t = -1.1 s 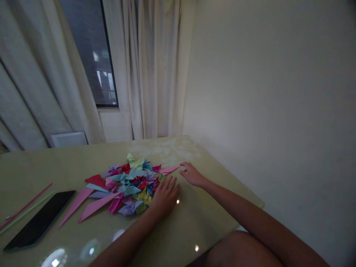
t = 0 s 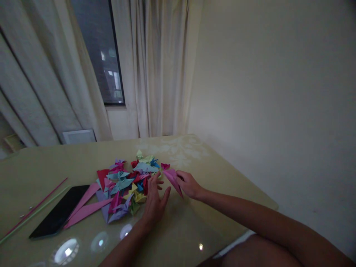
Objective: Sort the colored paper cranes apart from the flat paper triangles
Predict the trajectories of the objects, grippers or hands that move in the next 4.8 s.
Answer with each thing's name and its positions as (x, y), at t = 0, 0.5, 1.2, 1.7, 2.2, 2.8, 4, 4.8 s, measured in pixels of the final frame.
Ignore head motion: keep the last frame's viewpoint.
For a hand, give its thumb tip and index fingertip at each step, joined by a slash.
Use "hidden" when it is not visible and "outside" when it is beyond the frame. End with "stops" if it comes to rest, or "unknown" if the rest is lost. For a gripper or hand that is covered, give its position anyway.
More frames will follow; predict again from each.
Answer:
pink paper triangle: (173, 179) (177, 186) (187, 208) (184, 211) stops
small blue origami: hidden hidden hidden hidden (164, 182) (172, 189) (179, 190) hidden
dark red origami: hidden hidden hidden hidden hidden (152, 180) (171, 186) (171, 183)
left hand: (167, 187)/(160, 172) (165, 196)/(176, 186) (181, 212)/(180, 210) (159, 191)/(161, 187) (162, 196)/(169, 193) (164, 191)/(169, 185) (166, 190)/(165, 178) (172, 193)/(175, 185)
right hand: (173, 177)/(174, 183) (176, 185)/(177, 185) (164, 185)/(161, 174) (163, 182)/(162, 171) (167, 185)/(159, 178) (184, 184)/(182, 183) (175, 197)/(169, 182) (173, 201)/(166, 183)

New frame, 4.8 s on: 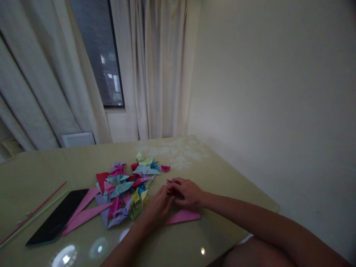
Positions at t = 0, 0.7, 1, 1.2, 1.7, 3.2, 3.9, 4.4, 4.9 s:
light green paper triangle: hidden hidden hidden hidden hidden (150, 189) (152, 188) (152, 188) (157, 183)
small dark blue origami: hidden (150, 184) (169, 181) (168, 182) (168, 182) (174, 181) stops
small magenta origami: (165, 168) (165, 168) (165, 168) (164, 169) (175, 172) hidden hidden hidden hidden
dark red origami: (171, 186) (182, 188) (184, 189) (184, 189) (184, 189) (181, 191) (173, 190) hidden hidden
pile of colored origami: (122, 190) (122, 190) (122, 190) (122, 190) (117, 190) (115, 191) (115, 191) (112, 191) (111, 190)
left hand: (173, 197)/(176, 188) (153, 196)/(159, 190) (172, 200)/(174, 186) (169, 196)/(170, 188) (144, 190)/(145, 181) (163, 197)/(173, 187) (142, 194)/(148, 184) (138, 194)/(142, 187) (152, 190)/(156, 188)
right hand: (174, 204)/(167, 186) (179, 194)/(180, 182) (168, 178)/(164, 170) (166, 175)/(162, 169) (175, 175)/(176, 175) (179, 180)/(172, 175) (174, 197)/(170, 184) (173, 208)/(168, 190) (174, 198)/(172, 191)

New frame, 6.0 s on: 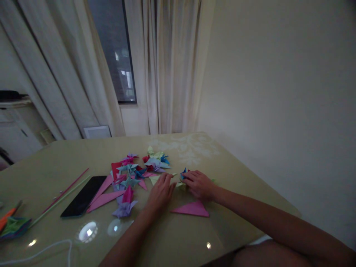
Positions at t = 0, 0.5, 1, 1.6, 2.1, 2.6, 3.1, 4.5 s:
light green paper triangle: (156, 179) (156, 179) (156, 179) (156, 179) (156, 179) (156, 179) (156, 179) (166, 176)
small dark blue origami: (184, 174) (184, 174) (184, 174) (184, 173) (184, 172) (181, 175) (180, 181) (178, 180)
small red origami: hidden hidden hidden (179, 175) (176, 174) (176, 174) (173, 178) (174, 186)
small pale green origami: (179, 185) (175, 195) (180, 191) (189, 185) (193, 191) stops
left hand: (172, 182)/(173, 177) (154, 176)/(156, 170) (158, 173)/(162, 164) (176, 189)/(186, 180) (181, 193)/(185, 182) (179, 191)/(185, 188) (175, 185)/(176, 175) (157, 182)/(161, 182)
right hand: (189, 189)/(180, 181) (185, 200)/(172, 192) (179, 201)/(178, 196) (187, 191)/(183, 171) (188, 176)/(188, 165) (180, 181)/(177, 172) (183, 184)/(177, 181) (189, 175)/(187, 179)

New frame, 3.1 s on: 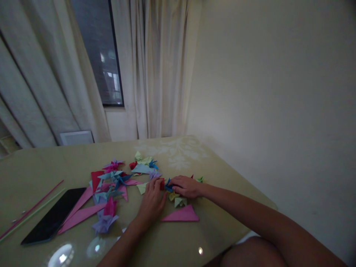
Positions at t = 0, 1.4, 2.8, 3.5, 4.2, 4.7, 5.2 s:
light green paper triangle: (143, 188) (154, 182) (178, 207) (199, 238) (192, 232) stops
light blue paper triangle: (142, 169) (142, 169) (142, 169) (142, 169) (142, 169) (142, 169) (153, 166)
purple paper crane: (155, 174) (155, 174) (155, 174) (155, 174) (154, 172) (159, 168) (163, 188)
small red origami: (161, 184) (162, 193) stops
left hand: (164, 191)/(165, 181) (145, 189)/(149, 189) (160, 207)/(163, 206) (174, 236)/(175, 232) (154, 174)/(151, 168) (155, 173)/(157, 172) (151, 170)/(152, 171)
right hand: (172, 189)/(166, 187) (178, 180)/(176, 184) (165, 212)/(159, 208) (171, 202)/(167, 204) (174, 208)/(168, 202) (176, 204)/(172, 196) (176, 203)/(179, 199)

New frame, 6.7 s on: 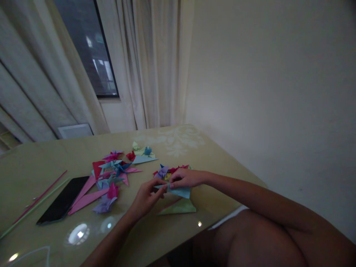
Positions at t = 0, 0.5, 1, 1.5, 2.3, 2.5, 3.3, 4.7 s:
light blue paper triangle: (179, 191) (184, 202) (179, 205) (172, 207) (184, 202) stops
light blue paper triangle: (143, 159) (143, 159) (143, 159) (149, 157) (166, 156) (166, 155) (179, 181) (177, 206)
blue paper crane: (147, 151) (147, 151) (147, 151) (147, 151) (147, 151) (147, 151) (147, 151) (176, 154)
left hand: (168, 188)/(168, 188) (171, 206)/(172, 201) (171, 215)/(169, 207) (143, 161)/(146, 155) (165, 160)/(164, 161) (169, 158)/(167, 158) (173, 186)/(170, 187) (175, 161)/(174, 160)
right hand: (169, 190)/(172, 191) (173, 205)/(177, 200) (178, 215)/(173, 198) (177, 225)/(175, 200) (171, 162)/(169, 150) (172, 157)/(174, 161) (177, 178)/(184, 176) (174, 162)/(175, 150)

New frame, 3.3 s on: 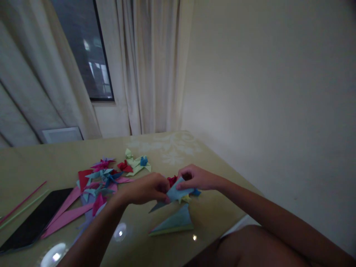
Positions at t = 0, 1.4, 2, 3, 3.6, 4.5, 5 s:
light blue paper triangle: (176, 193) (173, 221) stops
purple paper crane: hidden hidden (158, 179) (158, 169) (156, 160) (166, 162) (166, 164)
blue paper crane: (144, 161) (172, 162) (176, 162) (176, 165) stops
small dark blue origami: hidden hidden hidden (159, 165) (157, 165) (161, 177) (160, 180)
left hand: (169, 200)/(165, 201) (172, 170)/(171, 170) (156, 183)/(161, 173) (154, 173)/(157, 172) (151, 161)/(152, 161) (164, 163)/(165, 161) (157, 180)/(157, 173)
right hand: (174, 190)/(181, 187) (170, 172)/(171, 158) (177, 166)/(177, 167) (179, 169)/(175, 168) (179, 168)/(176, 168) (181, 167)/(179, 165) (180, 172)/(178, 164)

